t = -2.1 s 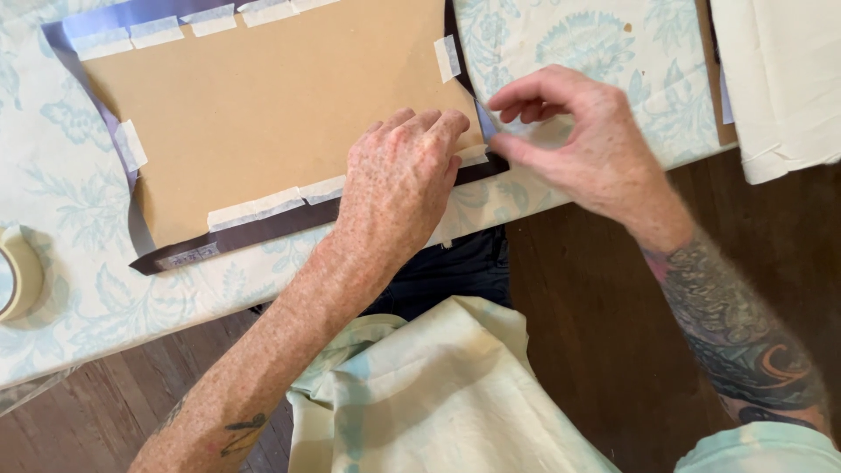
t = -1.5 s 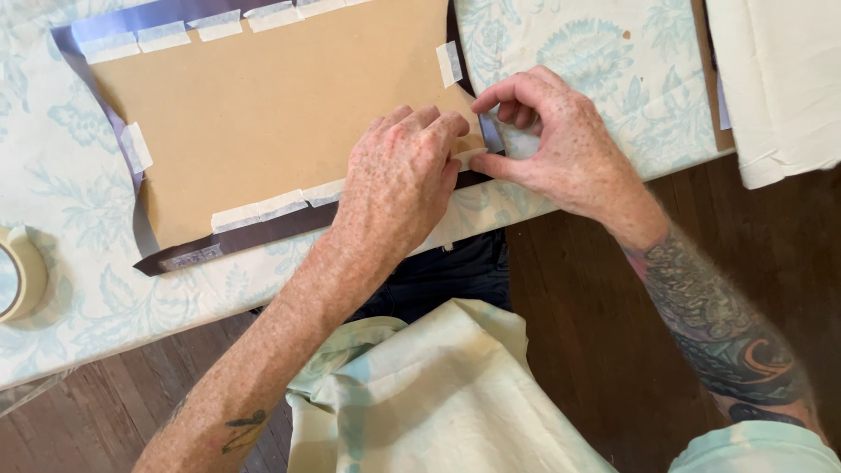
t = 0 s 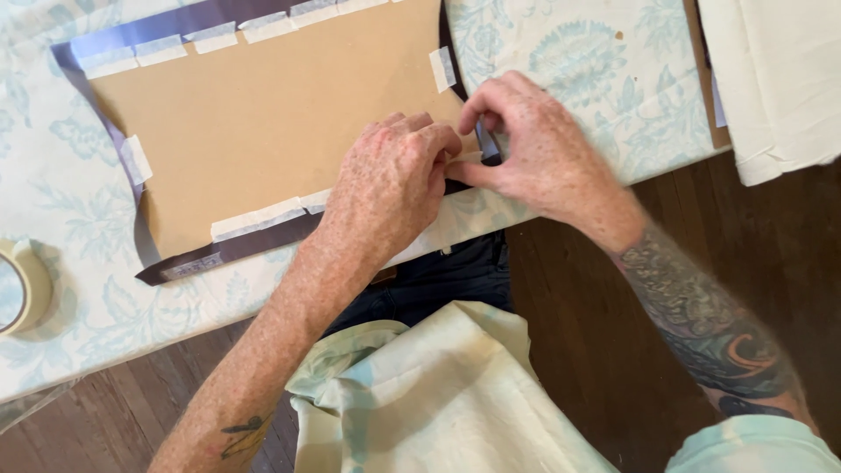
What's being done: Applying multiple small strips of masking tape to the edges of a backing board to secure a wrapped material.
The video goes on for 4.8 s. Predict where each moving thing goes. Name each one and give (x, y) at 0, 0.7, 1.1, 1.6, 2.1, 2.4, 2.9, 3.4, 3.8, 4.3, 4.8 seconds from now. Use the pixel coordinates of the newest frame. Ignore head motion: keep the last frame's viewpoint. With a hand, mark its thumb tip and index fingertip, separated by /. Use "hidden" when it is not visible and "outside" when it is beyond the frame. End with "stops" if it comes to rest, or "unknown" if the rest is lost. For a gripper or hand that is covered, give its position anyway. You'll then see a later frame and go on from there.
left hand: (432, 164)/(451, 160) (448, 157)/(448, 164) (435, 157)/(439, 180) (450, 148)/(449, 157) (454, 168)/(448, 169) (454, 168)/(450, 172) (424, 180)/(445, 149) (438, 156)/(442, 133) (440, 167)/(450, 135) (449, 163)/(460, 132) (452, 169)/(459, 123)
right hand: (449, 172)/(465, 135) (466, 178)/(467, 158) (461, 176)/(479, 162) (467, 174)/(486, 159) (464, 175)/(485, 169) (463, 177)/(483, 166) (470, 177)/(492, 166) (469, 172)/(489, 159) (462, 168)/(496, 162) (457, 167)/(500, 165) (457, 167)/(498, 137)

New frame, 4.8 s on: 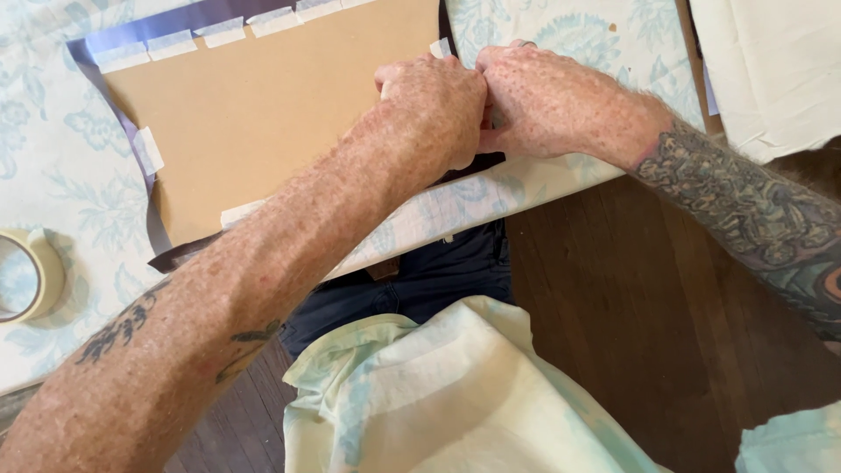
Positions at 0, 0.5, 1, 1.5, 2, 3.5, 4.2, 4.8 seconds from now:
small strip of masking tape: (465, 149) (464, 153) (469, 148) (487, 140) stops
left hand: (455, 151)/(461, 107) (458, 170)/(425, 88) (458, 162)/(424, 109) (476, 181)/(479, 136) (489, 206)/(478, 135) (483, 201)/(465, 148) (217, 272)/(137, 207) (242, 278)/(211, 239)
right hand: (460, 148)/(501, 117) (473, 158)/(497, 148) (481, 151)/(516, 120) (520, 133)/(504, 117) (516, 118)/(500, 116) (509, 155)/(478, 147) (506, 133)/(490, 95) (380, 78)/(358, 31)

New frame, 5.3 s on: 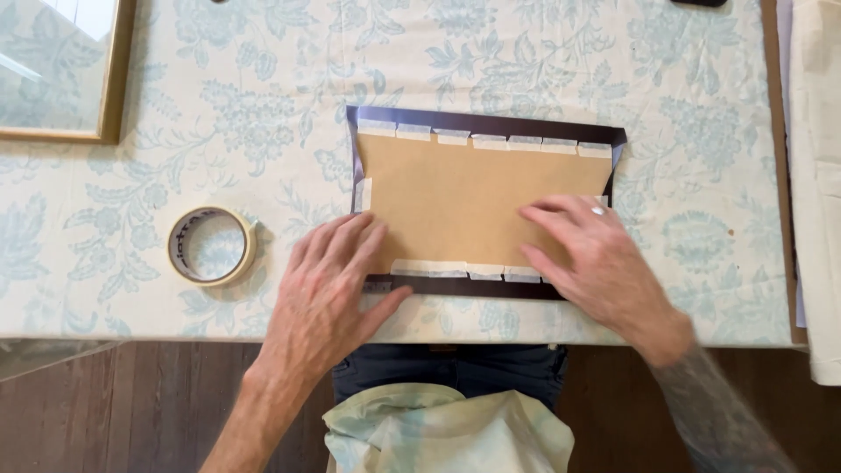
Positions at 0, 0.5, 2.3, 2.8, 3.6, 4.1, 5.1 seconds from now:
brown backing board wrapped in dark material: (482, 204) (481, 206) (546, 37) (509, 237) (528, 226) stops
roll of masking tape: (212, 246) (212, 246) (212, 246) (212, 246) (218, 244) (289, 280) (315, 264)
left hand: (403, 288)/(387, 232) (429, 287)/(436, 291) outside (430, 324)/(471, 307) (266, 286)/(251, 238) (313, 312)/(307, 272) (363, 265)/(370, 259)
right hand: (531, 249)/(527, 214) (506, 131)/(489, 118) (803, 135)/(725, 157) outside/(769, 275) (542, 278)/(527, 254) (311, 287)/(301, 247) (363, 263)/(364, 238)

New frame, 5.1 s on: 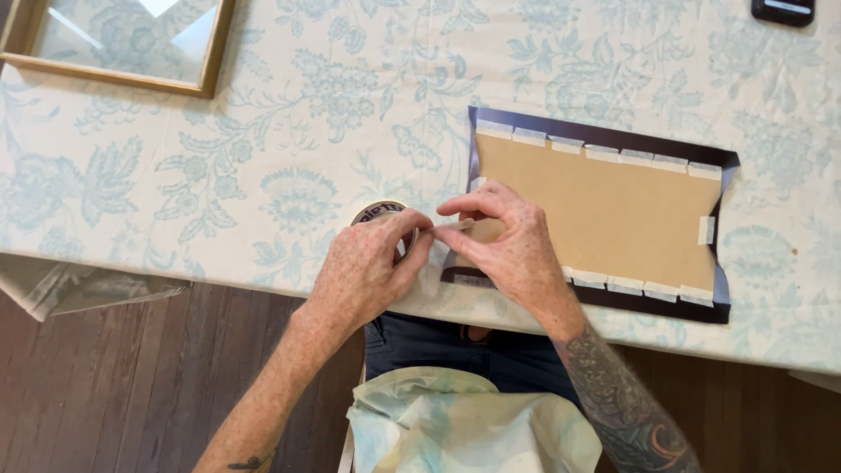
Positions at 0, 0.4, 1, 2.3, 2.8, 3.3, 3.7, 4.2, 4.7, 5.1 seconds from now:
roll of masking tape: (382, 230) (389, 231) (414, 241) (381, 248) (293, 198) stops
small strip of masking tape: (434, 230) (436, 232) (463, 258) (421, 236) (455, 259) (488, 283) (486, 270) (478, 269) stops
left hand: (429, 236)/(435, 232) (432, 233)/(435, 231) (444, 260)/(440, 263) (410, 237)/(423, 240) (339, 199)/(338, 169) (492, 292)/(494, 263) (474, 265)/(475, 243) (461, 264)/(477, 245) (456, 261)/(478, 238) (456, 264)/(475, 230)
right hand: (433, 232)/(437, 208) (438, 235)/(438, 221) (475, 256)/(467, 246) (420, 240)/(425, 235) (440, 407)/(428, 375) (498, 296)/(492, 272) (491, 268)/(493, 258) (477, 270)/(495, 253) stops

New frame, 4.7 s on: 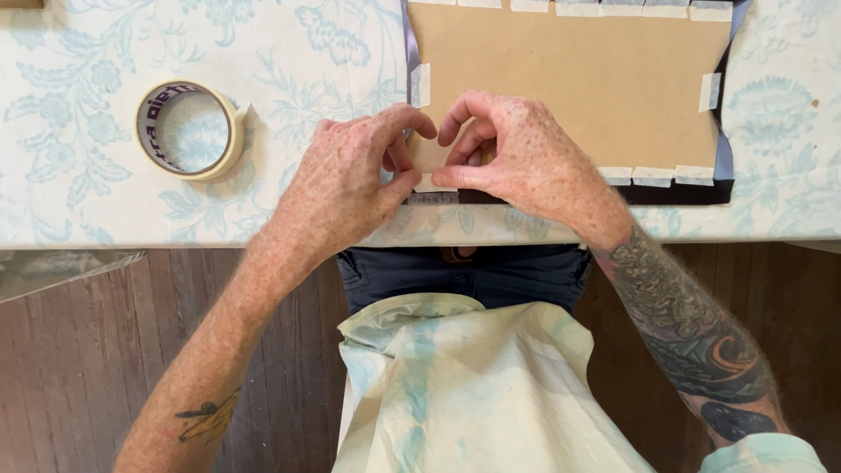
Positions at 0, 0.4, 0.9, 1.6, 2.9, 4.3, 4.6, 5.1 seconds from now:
left hand: (406, 174)/(428, 141) (408, 178)/(424, 131) (412, 181)/(422, 129) (422, 183)/(422, 140) (421, 184)/(423, 145) (428, 178)/(420, 181) (427, 171)/(417, 185) (422, 173)/(411, 182)
right hand: (429, 185)/(446, 152) (428, 186)/(445, 152) (426, 190)/(441, 154) (431, 192)/(441, 158) (445, 190)/(438, 156) (444, 191)/(449, 185) (442, 191)/(461, 190) (440, 191)/(461, 186)

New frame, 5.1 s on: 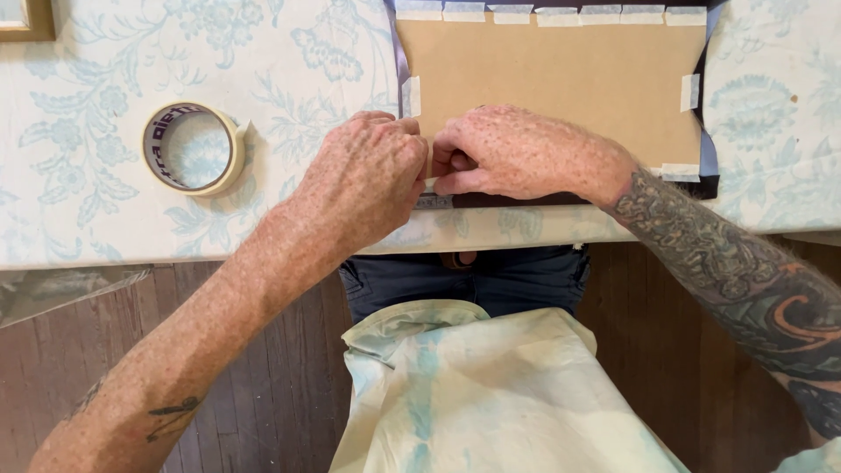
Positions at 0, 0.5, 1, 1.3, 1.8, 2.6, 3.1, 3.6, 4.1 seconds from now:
left hand: (416, 177)/(405, 186) (418, 199)/(408, 191) (421, 188)/(429, 163) (417, 185)/(427, 146) (415, 180)/(422, 138) (418, 169)/(422, 138) (431, 181)/(427, 125) (427, 186)/(427, 121) (423, 201)/(405, 95)
right hand: (433, 193)/(453, 187) (433, 193)/(449, 190) (428, 193)/(446, 186) (429, 191)/(444, 185) (433, 190)/(461, 181) (436, 193)/(457, 183) (438, 187)/(462, 175) (436, 192)/(451, 174) (445, 195)/(453, 153)

